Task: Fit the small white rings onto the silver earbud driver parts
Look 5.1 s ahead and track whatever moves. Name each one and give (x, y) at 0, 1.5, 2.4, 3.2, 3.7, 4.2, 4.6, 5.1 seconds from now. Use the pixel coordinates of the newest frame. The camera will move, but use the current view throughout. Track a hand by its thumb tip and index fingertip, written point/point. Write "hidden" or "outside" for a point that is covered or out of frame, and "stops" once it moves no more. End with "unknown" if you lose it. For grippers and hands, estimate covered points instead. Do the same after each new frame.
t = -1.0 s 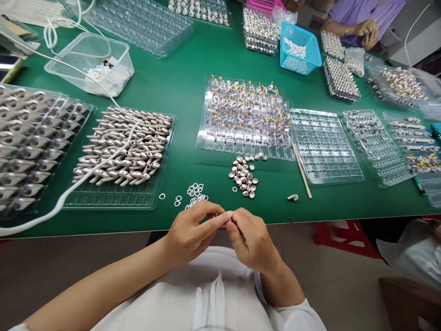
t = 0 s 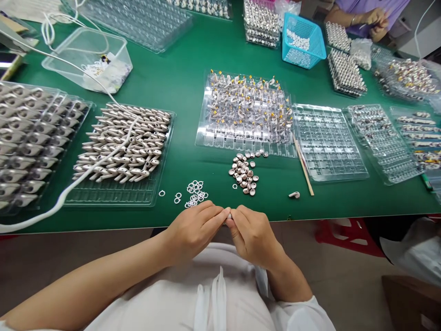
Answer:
left hand: (220, 222)/(234, 212) (214, 222)/(227, 210) (221, 210)/(230, 205) (226, 217)/(228, 206) (228, 209)/(226, 207) (228, 206)/(228, 204) (228, 208)/(228, 208) (230, 206)/(232, 205)
right hand: (231, 221)/(230, 226) (226, 221)/(222, 225) (232, 215)/(225, 203) (230, 216)/(226, 205) (230, 215)/(227, 202) (231, 218)/(231, 202) (231, 219)/(229, 204) (234, 214)/(233, 202)

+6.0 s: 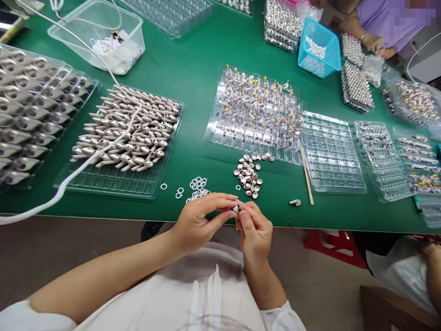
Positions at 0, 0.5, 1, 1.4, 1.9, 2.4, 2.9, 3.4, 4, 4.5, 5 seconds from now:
silver earbud part with white ring: (237, 209) (235, 213) (230, 217) (229, 219) (227, 218) (229, 218) (229, 219) stops
left hand: (232, 213)/(237, 208) (227, 216)/(234, 212) (220, 220)/(231, 217) (217, 220)/(230, 219) (213, 219)/(228, 219) (215, 219)/(229, 219) (216, 221)/(229, 220) (215, 221)/(228, 221) (213, 219)/(227, 221) (212, 223)/(227, 223) (212, 223)/(228, 224)
right hand: (241, 213)/(238, 203) (238, 219)/(237, 207) (234, 222)/(233, 210) (233, 225)/(231, 211) (232, 222)/(229, 211) (234, 225)/(230, 210) (234, 225)/(231, 211) (232, 227)/(230, 213) (234, 227)/(231, 212) (231, 229)/(229, 216) (232, 229)/(230, 217)

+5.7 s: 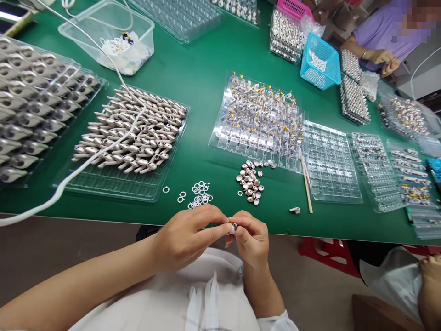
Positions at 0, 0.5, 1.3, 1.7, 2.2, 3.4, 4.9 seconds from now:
silver earbud part with white ring: (232, 229) (232, 229) (230, 230) (231, 230) (229, 227) (229, 225) (234, 219)
left hand: (220, 230)/(234, 230) (217, 228)/(233, 229) (215, 228)/(233, 230) (216, 227)/(232, 230) (214, 226)/(230, 228) (214, 225)/(230, 226) (222, 223)/(239, 217)

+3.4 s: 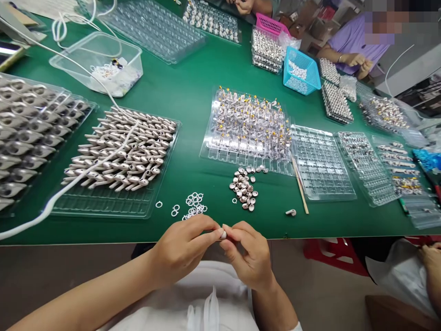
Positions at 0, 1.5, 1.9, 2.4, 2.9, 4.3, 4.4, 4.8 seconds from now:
silver earbud part with white ring: (223, 234) (228, 228) (227, 229) (228, 229) (228, 231) (232, 234) stops
left hand: (208, 236)/(223, 235) (216, 233)/(232, 225) (219, 234)/(231, 229) (217, 236)/(229, 231) (218, 238)/(232, 231) (219, 238)/(238, 230) (219, 240)/(238, 232) (216, 241)/(233, 236)
right hand: (227, 243)/(221, 230) (228, 237)/(221, 231) (230, 238)/(223, 224) (229, 239)/(223, 222) (230, 240)/(222, 225) (233, 241)/(231, 251) (233, 242)/(231, 254) (231, 242)/(227, 254)

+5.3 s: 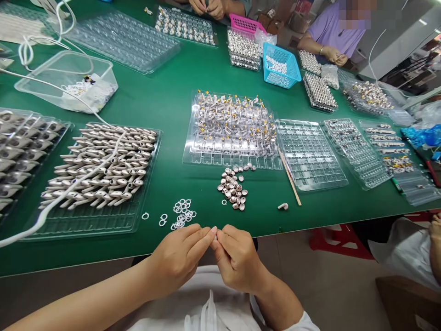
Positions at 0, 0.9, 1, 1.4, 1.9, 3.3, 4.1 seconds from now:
left hand: (200, 246)/(219, 235) (204, 242)/(218, 236) (204, 242)/(217, 235) (203, 244)/(218, 237) (198, 249)/(216, 244) (205, 235)/(217, 231) (207, 233)/(217, 231)
right hand: (217, 244)/(216, 256) (220, 245)/(212, 225) (220, 244)/(211, 226) (219, 245)/(209, 230) (216, 249)/(208, 234) (220, 240)/(214, 220) (222, 237)/(216, 225)

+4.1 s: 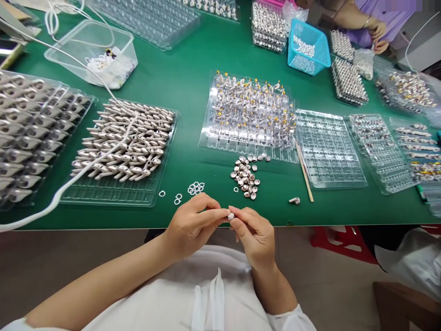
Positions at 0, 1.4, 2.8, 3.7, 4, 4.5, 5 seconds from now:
left hand: (221, 216)/(231, 215) (227, 217)/(226, 213) (229, 215)/(235, 209) (219, 216)/(232, 217) (218, 217)/(231, 217) (215, 220)/(230, 220) (213, 221)/(229, 222)

